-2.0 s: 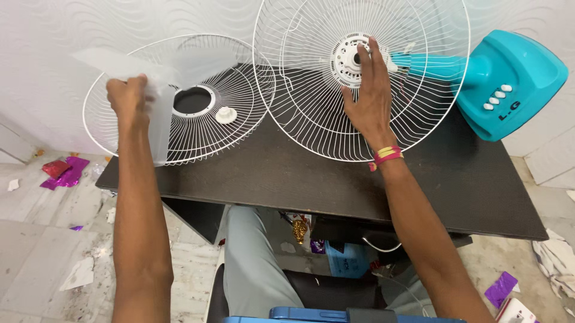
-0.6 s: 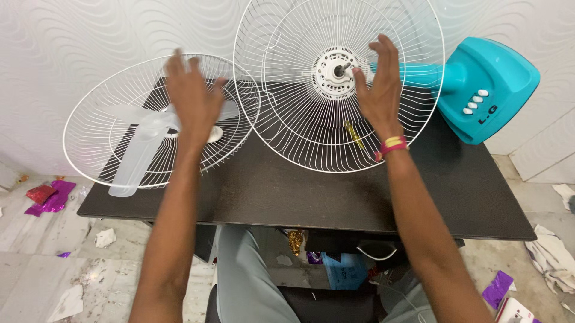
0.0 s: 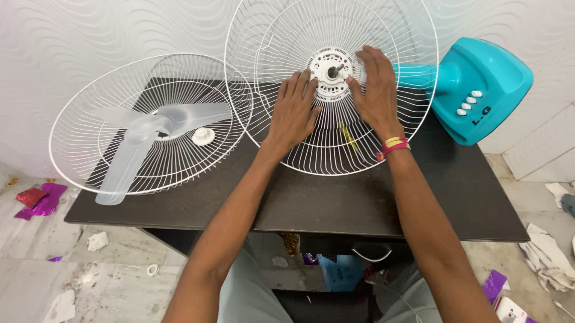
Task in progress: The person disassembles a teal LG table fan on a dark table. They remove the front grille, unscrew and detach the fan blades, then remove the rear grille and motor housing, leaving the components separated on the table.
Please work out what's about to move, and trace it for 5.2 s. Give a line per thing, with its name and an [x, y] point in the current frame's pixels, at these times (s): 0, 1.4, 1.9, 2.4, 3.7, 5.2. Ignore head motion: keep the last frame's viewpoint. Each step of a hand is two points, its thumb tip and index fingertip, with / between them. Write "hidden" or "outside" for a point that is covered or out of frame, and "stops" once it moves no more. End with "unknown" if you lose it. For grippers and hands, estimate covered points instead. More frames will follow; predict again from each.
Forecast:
left hand: [321, 108]/[314, 80] [251, 90]/[239, 90] [246, 91]/[238, 88] [245, 92]/[238, 89] [243, 92]/[239, 91] [239, 99]/[238, 94]
right hand: [347, 80]/[358, 56] [318, 93]/[345, 79] [315, 82]/[331, 63] [319, 82]/[335, 65] [336, 91]/[332, 65] [318, 87]/[337, 67]

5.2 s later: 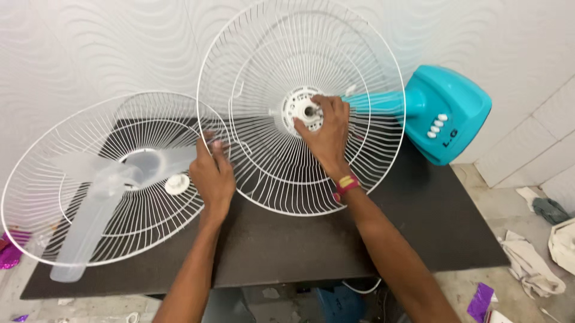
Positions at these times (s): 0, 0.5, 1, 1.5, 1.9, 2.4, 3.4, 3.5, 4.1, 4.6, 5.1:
left hand: [215, 140]/[214, 134] [217, 141]/[216, 135] [224, 141]/[221, 133] [221, 142]/[211, 132] [220, 145]/[214, 132] [229, 147]/[215, 131] [251, 150]/[212, 122] [272, 164]/[254, 133] [284, 180]/[280, 170] [288, 167]/[281, 147] [295, 150]/[291, 121]
right hand: [296, 122]/[314, 101] [295, 120]/[313, 101] [310, 127]/[308, 102] [307, 127]/[316, 103] [309, 129]/[315, 104] [303, 130]/[318, 101] [302, 127]/[320, 107] [293, 126]/[321, 107] [330, 117]/[340, 91] [310, 127]/[320, 107] [324, 118]/[328, 106]

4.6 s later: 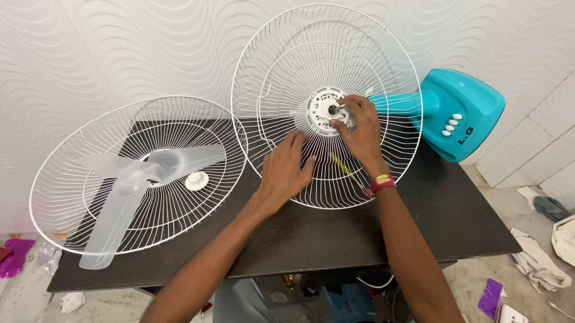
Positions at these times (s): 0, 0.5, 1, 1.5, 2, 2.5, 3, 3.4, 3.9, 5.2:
left hand: [309, 159]/[302, 141] [314, 144]/[310, 116] [313, 150]/[317, 116] [313, 152]/[316, 119] [313, 151]/[314, 116] [316, 152]/[310, 114] [316, 151]/[312, 115] [316, 152]/[312, 117] [316, 151]/[312, 116] [312, 152]/[316, 105]
right hand: [329, 122]/[339, 103] [343, 113]/[347, 101] [339, 118]/[344, 107] [338, 120]/[344, 108] [316, 124]/[341, 108] [327, 121]/[339, 100] [340, 116]/[339, 98] [316, 118]/[340, 102] [346, 111]/[346, 96] [331, 122]/[339, 99]

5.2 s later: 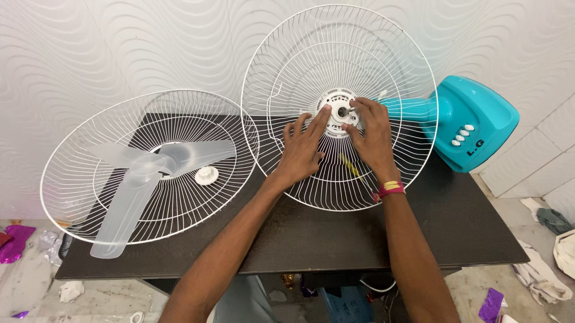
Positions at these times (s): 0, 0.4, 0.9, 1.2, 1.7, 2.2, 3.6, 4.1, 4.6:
left hand: [321, 155]/[329, 109] [324, 156]/[333, 111] [325, 155]/[327, 109] [325, 150]/[324, 110] [334, 163]/[335, 128] [328, 164]/[332, 126] [339, 144]/[325, 103] [341, 154]/[334, 111] [347, 159]/[329, 101]
right hand: [342, 126]/[351, 104] [356, 115]/[353, 106] [333, 123]/[351, 106] [349, 110]/[347, 107] [351, 103]/[348, 107] [353, 98]/[350, 99] [350, 103]/[352, 99] stops

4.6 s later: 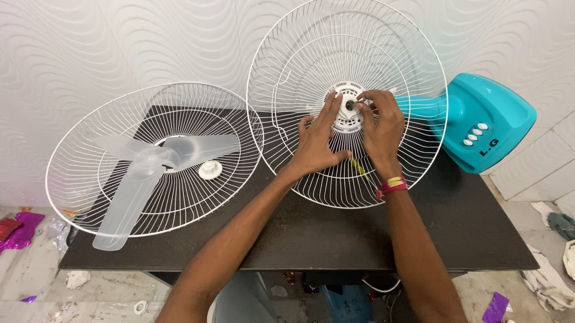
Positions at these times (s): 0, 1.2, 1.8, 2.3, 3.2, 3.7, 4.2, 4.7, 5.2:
left hand: [353, 160]/[337, 99] [342, 141]/[341, 117] [341, 139]/[336, 107] [342, 148]/[334, 99] [343, 153]/[334, 101] [343, 146]/[333, 95] [347, 147]/[337, 94] [346, 146]/[337, 98] [346, 148]/[336, 101]
right hand: [359, 103]/[361, 99] [360, 104]/[361, 100] [360, 103]/[361, 98] [360, 103]/[361, 91] [356, 100]/[358, 94] [356, 104]/[359, 83] [359, 104]/[365, 96] [358, 106]/[369, 100] [357, 104]/[361, 89]

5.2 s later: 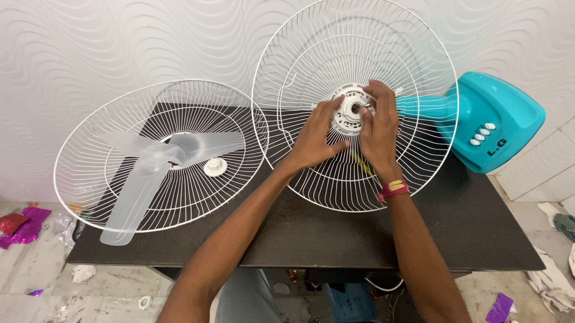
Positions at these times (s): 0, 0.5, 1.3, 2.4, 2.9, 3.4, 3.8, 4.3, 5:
white plastic grille lock nut: [354, 109] [354, 108] [353, 107] [353, 110] [353, 109] [358, 112] [360, 104] [363, 103] [370, 101]
left hand: [350, 146]/[341, 99] [347, 143]/[340, 101] [346, 143]/[342, 96] [343, 132]/[339, 103] [346, 136]/[338, 94] [350, 139]/[354, 94] [358, 124]/[357, 96] [357, 117]/[364, 89] [360, 103]/[359, 85]
right hand: [362, 102]/[366, 87] [363, 105]/[361, 92] [363, 106]/[362, 104] [366, 106]/[364, 104] [367, 106]/[365, 104] [364, 107]/[366, 103] [368, 105]/[372, 98] [373, 105]/[373, 103] [373, 102]/[383, 97]

